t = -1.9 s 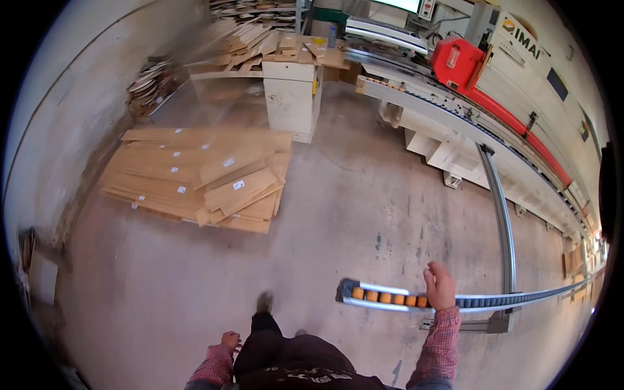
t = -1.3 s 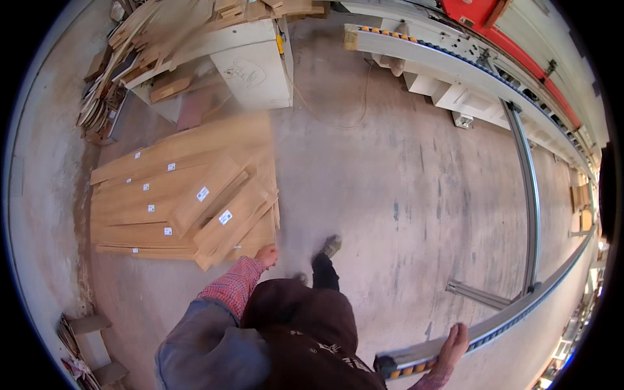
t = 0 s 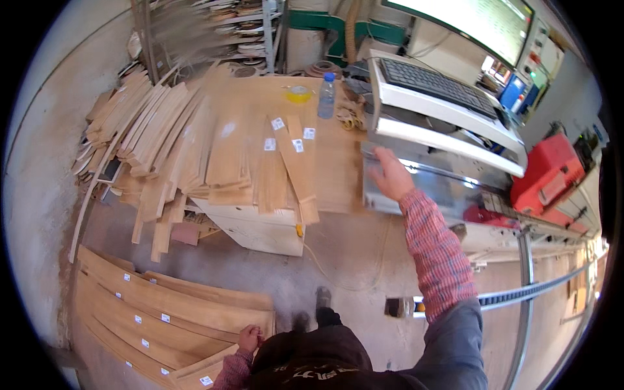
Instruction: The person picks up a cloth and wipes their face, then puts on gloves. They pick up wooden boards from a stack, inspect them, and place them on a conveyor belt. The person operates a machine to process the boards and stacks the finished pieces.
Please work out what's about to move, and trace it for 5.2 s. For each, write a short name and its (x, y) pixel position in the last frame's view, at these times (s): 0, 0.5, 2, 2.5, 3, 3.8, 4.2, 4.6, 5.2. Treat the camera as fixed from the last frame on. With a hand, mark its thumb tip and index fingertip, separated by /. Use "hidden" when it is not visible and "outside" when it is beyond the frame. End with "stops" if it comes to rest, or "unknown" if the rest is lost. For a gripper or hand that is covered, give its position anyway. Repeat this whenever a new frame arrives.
metal utility knife: hidden (285, 88) (294, 93) (278, 84) (340, 157) (338, 153) (338, 153) (338, 153) hidden
white work glove with yellow cuff: (349, 115) (349, 115) (350, 122) (345, 120) (369, 199) (378, 237) (390, 282) (410, 350) (350, 386)
white work glove with yellow cuff: hidden hidden (346, 141) (344, 138) (352, 195) (352, 247) (344, 274) (358, 360) (319, 383)
left hand: (256, 326)/(260, 327) (215, 242)/(217, 229) (284, 101)/(279, 100) (272, 92)/(266, 94) (337, 163)/(332, 164) (346, 246)/(353, 243) (333, 278)/(329, 279) (365, 331)/(372, 327) (311, 361)/(314, 368)
right hand: (371, 169)/(374, 149) (345, 132)/(354, 111) (352, 150)/(353, 143) (349, 139)/(350, 134) (369, 235)/(370, 217) (356, 276)/(361, 261) (391, 288)/(397, 267) (402, 337)/(385, 316) outside/(361, 382)

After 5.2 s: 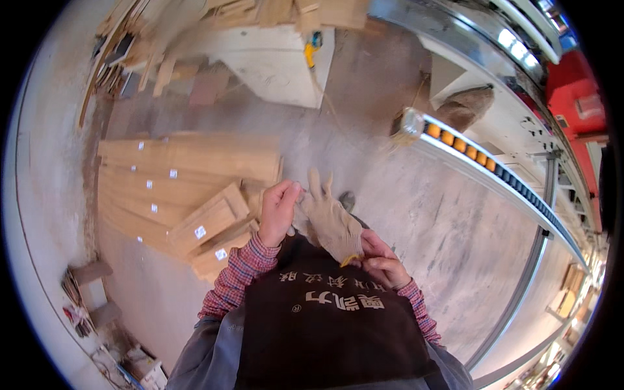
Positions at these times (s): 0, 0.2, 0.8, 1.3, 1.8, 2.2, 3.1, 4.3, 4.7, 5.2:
white work glove with yellow cuff: (333, 222) (324, 234) (327, 235) (334, 229) (337, 241) (336, 232) (338, 240) (330, 245) hidden hidden
white work glove with yellow cuff: (302, 219) (294, 241) hidden hidden hidden hidden hidden hidden (345, 263) (340, 236)
left hand: (296, 186)/(300, 198) (283, 206)/(289, 210) (326, 250)/(323, 246) (355, 252)/(354, 241) (337, 252)/(335, 255) (361, 269)/(356, 272) (366, 275)/(362, 276) (369, 280)/(369, 278) (339, 245)/(342, 257) (318, 225)/(330, 226)
right hand: (370, 261)/(351, 229) (349, 252)/(345, 228) (334, 244)/(324, 229) (323, 250)/(321, 231) (345, 262)/(341, 255) (334, 231)/(328, 225) (316, 261)/(307, 251) (307, 259)/(301, 259) (344, 206)/(337, 203) (355, 221)/(344, 215)

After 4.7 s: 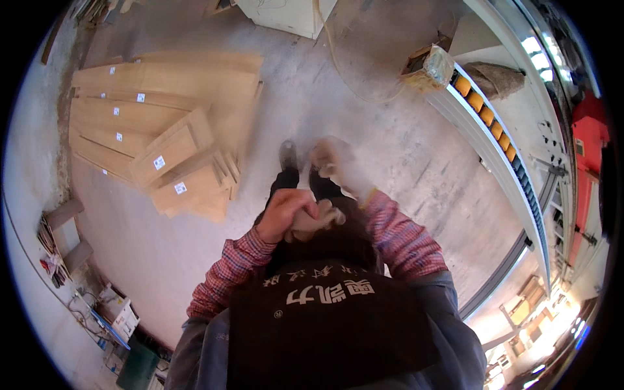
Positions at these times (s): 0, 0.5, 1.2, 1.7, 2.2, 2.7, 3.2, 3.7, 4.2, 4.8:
white work glove with yellow cuff: (314, 220) (313, 186) (299, 173) (312, 168) (315, 176) (318, 179) (312, 166) (322, 169) (310, 167) (310, 160)
left hand: (310, 197)/(310, 211) (287, 168)/(303, 172) (291, 170)/(302, 169) (296, 172)/(308, 168) (315, 192)/(311, 193) (316, 192)/(314, 186) (305, 180)/(303, 178) (335, 209)/(332, 200) (312, 193)/(307, 178) (307, 146)/(317, 148)
right hand: (324, 150)/(316, 145) (334, 171)/(322, 161) (329, 193)/(341, 178) (319, 192)/(322, 186) (319, 197)/(314, 197) (313, 200)/(309, 205) (321, 191)/(327, 191) (315, 188)/(313, 169) (316, 176)/(311, 164) (330, 168)/(329, 166)

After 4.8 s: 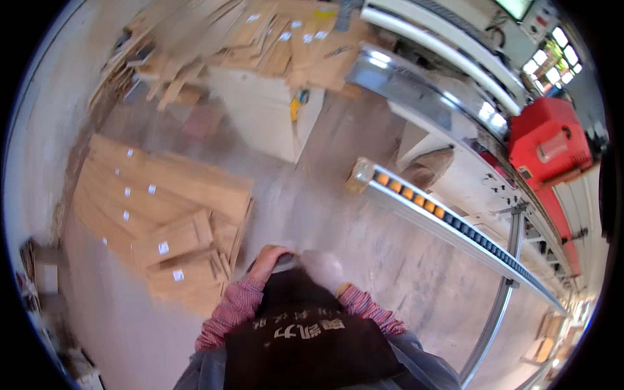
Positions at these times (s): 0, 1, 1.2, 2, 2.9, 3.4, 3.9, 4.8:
metal utility knife: (338, 52) (338, 52) (338, 52) (338, 52) (338, 52) (342, 63) (285, 73) (226, 255)
left hand: (286, 246)/(293, 248) (299, 267)/(303, 270) (295, 259)/(304, 252) (245, 178)/(247, 176) (255, 279)/(250, 279) (252, 272)/(251, 275) (260, 210)/(251, 207) (247, 280)/(251, 282)
right hand: (304, 262)/(303, 261) (265, 279)/(265, 281) (265, 276)/(266, 275) (262, 196)/(263, 194) (367, 59)/(359, 54) (374, 66)/(363, 63) (346, 95)/(335, 85) (241, 270)/(249, 267)

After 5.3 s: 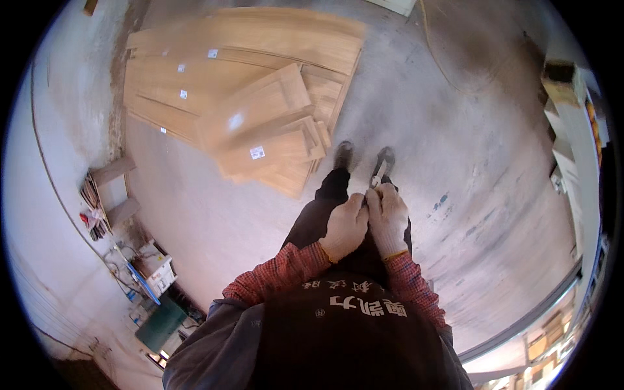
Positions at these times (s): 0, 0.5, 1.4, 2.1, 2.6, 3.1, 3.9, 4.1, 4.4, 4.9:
metal utility knife: (376, 183) (353, 198) (319, 155) (343, 180) (415, 216) (387, 199) (313, 196) (313, 195) (312, 189) (315, 187)
narrow wooden board with label: hidden hidden (290, 162) (301, 165) (364, 207) (341, 202) (291, 180) stops
left hand: (364, 205)/(361, 203) (337, 213)/(342, 206) (267, 162)/(257, 129) (266, 166)/(260, 130) (280, 163)/(274, 129) (331, 211)/(332, 198) (289, 193)/(291, 181) stops
right hand: (369, 192)/(375, 195) (340, 195)/(332, 195) (306, 156)/(306, 158) (334, 186)/(335, 181) (394, 225)/(394, 217) (368, 210)/(366, 202) (314, 207)/(319, 198) (313, 207)/(318, 198) (311, 199)/(318, 196) (314, 193)/(318, 196)

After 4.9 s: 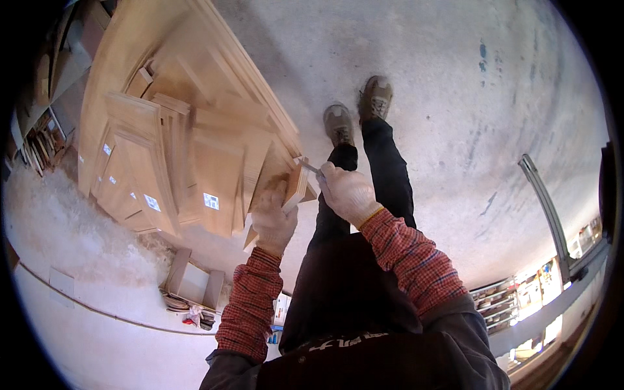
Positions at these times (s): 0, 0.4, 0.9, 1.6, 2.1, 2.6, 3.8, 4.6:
metal utility knife: (315, 171) (324, 163) (312, 178) (329, 157) (354, 136) (218, 48) (192, 62) (192, 62)
narrow wooden board with label: (281, 183) (281, 182) (282, 184) (286, 187) (282, 207) (265, 240) (338, 128) hidden
wider wooden board with label: (144, 177) (144, 177) (144, 177) (144, 177) (144, 177) (144, 177) (144, 183) (70, 227)
left hand: (289, 201)/(281, 182) (294, 204)/(282, 182) (294, 199)/(283, 181) (301, 201)/(290, 182) (300, 213)/(294, 200) (273, 261)/(269, 243) (187, 191)/(139, 180) (120, 268)/(75, 232)
right hand: (321, 179)/(330, 177) (327, 169)/(337, 170) (318, 180)/(328, 176) (342, 169)/(344, 167) (349, 136)/(355, 143) (229, 61)/(237, 51) (352, 145)/(345, 133) unknown

